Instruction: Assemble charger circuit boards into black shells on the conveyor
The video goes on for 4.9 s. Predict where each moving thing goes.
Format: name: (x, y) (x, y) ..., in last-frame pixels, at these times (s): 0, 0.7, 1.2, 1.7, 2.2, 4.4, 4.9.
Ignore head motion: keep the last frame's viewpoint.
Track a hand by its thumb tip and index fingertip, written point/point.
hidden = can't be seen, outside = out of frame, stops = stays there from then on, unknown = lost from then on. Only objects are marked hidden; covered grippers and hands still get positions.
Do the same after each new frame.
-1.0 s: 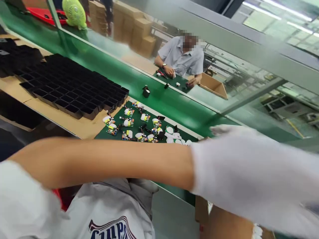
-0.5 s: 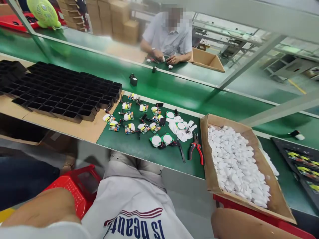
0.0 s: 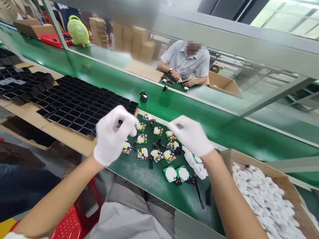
black charger shell: hidden (101, 130) (94, 132) (113, 159) (127, 152) (160, 169) (162, 171)
green circuit board with black plug cap: hidden hidden hidden (171, 174) (146, 164) (188, 189) (180, 180)
right hand: (167, 127)/(172, 128) (160, 125)/(160, 126) unknown

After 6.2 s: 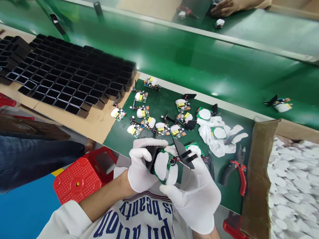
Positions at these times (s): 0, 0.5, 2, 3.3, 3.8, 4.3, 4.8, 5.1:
black charger shell: (152, 159) (151, 159) (158, 165) (154, 162) (155, 161) (152, 154) (138, 157) (123, 151)
green circuit board with black plug cap: (163, 167) (161, 165) (174, 172) (167, 167) (164, 164) (159, 156) (141, 158) (126, 150)
green circuit board with black plug cap: (282, 106) (282, 106) (282, 106) (282, 106) (282, 106) (282, 106) (180, 70) (180, 67)
left hand: (159, 151)/(155, 156) (160, 157)/(155, 157) (179, 193)/(169, 148) (177, 189)/(168, 146) (174, 183)/(164, 145) (170, 176)/(158, 140) (149, 173)/(143, 142) (130, 161)/(127, 137)
right hand: (152, 180)/(164, 175) (150, 173)/(161, 168) (160, 184)/(177, 155) (158, 178)/(171, 157) (157, 168)/(165, 156) (195, 148)/(188, 137) (176, 72)/(183, 64) (177, 71)/(181, 67)

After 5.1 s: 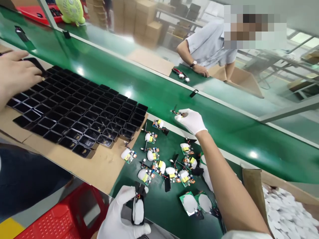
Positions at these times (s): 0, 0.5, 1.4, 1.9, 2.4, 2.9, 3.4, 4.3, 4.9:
black charger shell: (135, 211) (129, 207) (125, 191) (123, 193) (124, 195) (128, 205) (128, 195) (129, 199) (131, 198)
green circuit board with black plug cap: (139, 210) (134, 206) (129, 189) (129, 190) (131, 193) (137, 202) (134, 191) (133, 196) (135, 196)
green circuit board with black plug cap: (180, 116) (174, 139) (167, 141) stops
left hand: (146, 228)/(138, 190) (144, 226)/(134, 188) (133, 194)/(126, 177) (129, 188)/(129, 185) (136, 193)/(126, 182) (130, 198)/(125, 192) (127, 192)/(121, 190) (129, 195)/(120, 194) (131, 196)/(121, 197)
right hand: (176, 117)/(179, 114) (171, 139)/(177, 141) (130, 200)/(133, 181) (128, 193)/(130, 178) (131, 202)/(133, 191) (138, 210)/(131, 209) (133, 197)/(130, 187) (133, 203)/(142, 198) (135, 202)/(139, 204)

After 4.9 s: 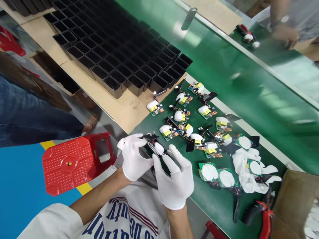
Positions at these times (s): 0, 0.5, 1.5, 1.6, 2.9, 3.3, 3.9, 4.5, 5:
black charger shell: (154, 148) (153, 147) (153, 147) (152, 147) (158, 149) (205, 183) (250, 230) (223, 226) (191, 195)
green circuit board with black plug cap: (158, 147) (157, 146) (156, 146) (156, 146) (161, 147) (204, 179) (264, 230) (231, 223) (193, 190)
left hand: (152, 148)/(145, 143) (152, 147)/(145, 143) (148, 150)/(148, 139) (147, 150)/(149, 138) (153, 147)/(148, 144) (188, 184)/(187, 163) (193, 197)/(200, 175) (134, 168)/(133, 164) (144, 180)/(145, 178)
right hand: (157, 153)/(163, 153) (156, 151)/(166, 154) (153, 151)/(156, 140) (151, 151)/(156, 140) (155, 152)/(160, 144) unknown

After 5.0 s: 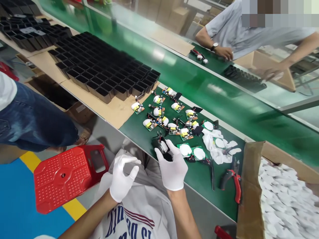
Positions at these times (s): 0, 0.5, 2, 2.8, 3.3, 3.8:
black charger shell: (160, 146) (168, 153) (219, 89) (210, 78) stops
green circuit board with black plug cap: (163, 145) (168, 149) (222, 87) (211, 77) stops
green circuit board with black plug cap: (177, 107) (177, 107) (177, 107) (204, 92) (198, 155) hidden
black charger shell: (138, 91) (138, 91) (138, 91) (135, 85) (158, 146) (157, 146)
left hand: (135, 163)/(136, 162) (151, 154)/(149, 142) (147, 118)/(145, 117) (144, 90)/(143, 92) (156, 152)/(162, 153) (160, 153)/(162, 138)
right hand: (159, 147)/(166, 138) (159, 150)/(163, 143) (215, 87)/(224, 84) (193, 87)/(192, 96) (198, 158)/(200, 142) unknown

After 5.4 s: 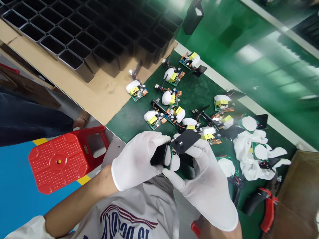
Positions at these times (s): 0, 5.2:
green circuit board with black plug cap: (171, 159) (176, 170)
left hand: (162, 158)/(173, 152) (162, 165)/(173, 144)
right hand: (162, 165)/(172, 148) (165, 180)/(173, 174)

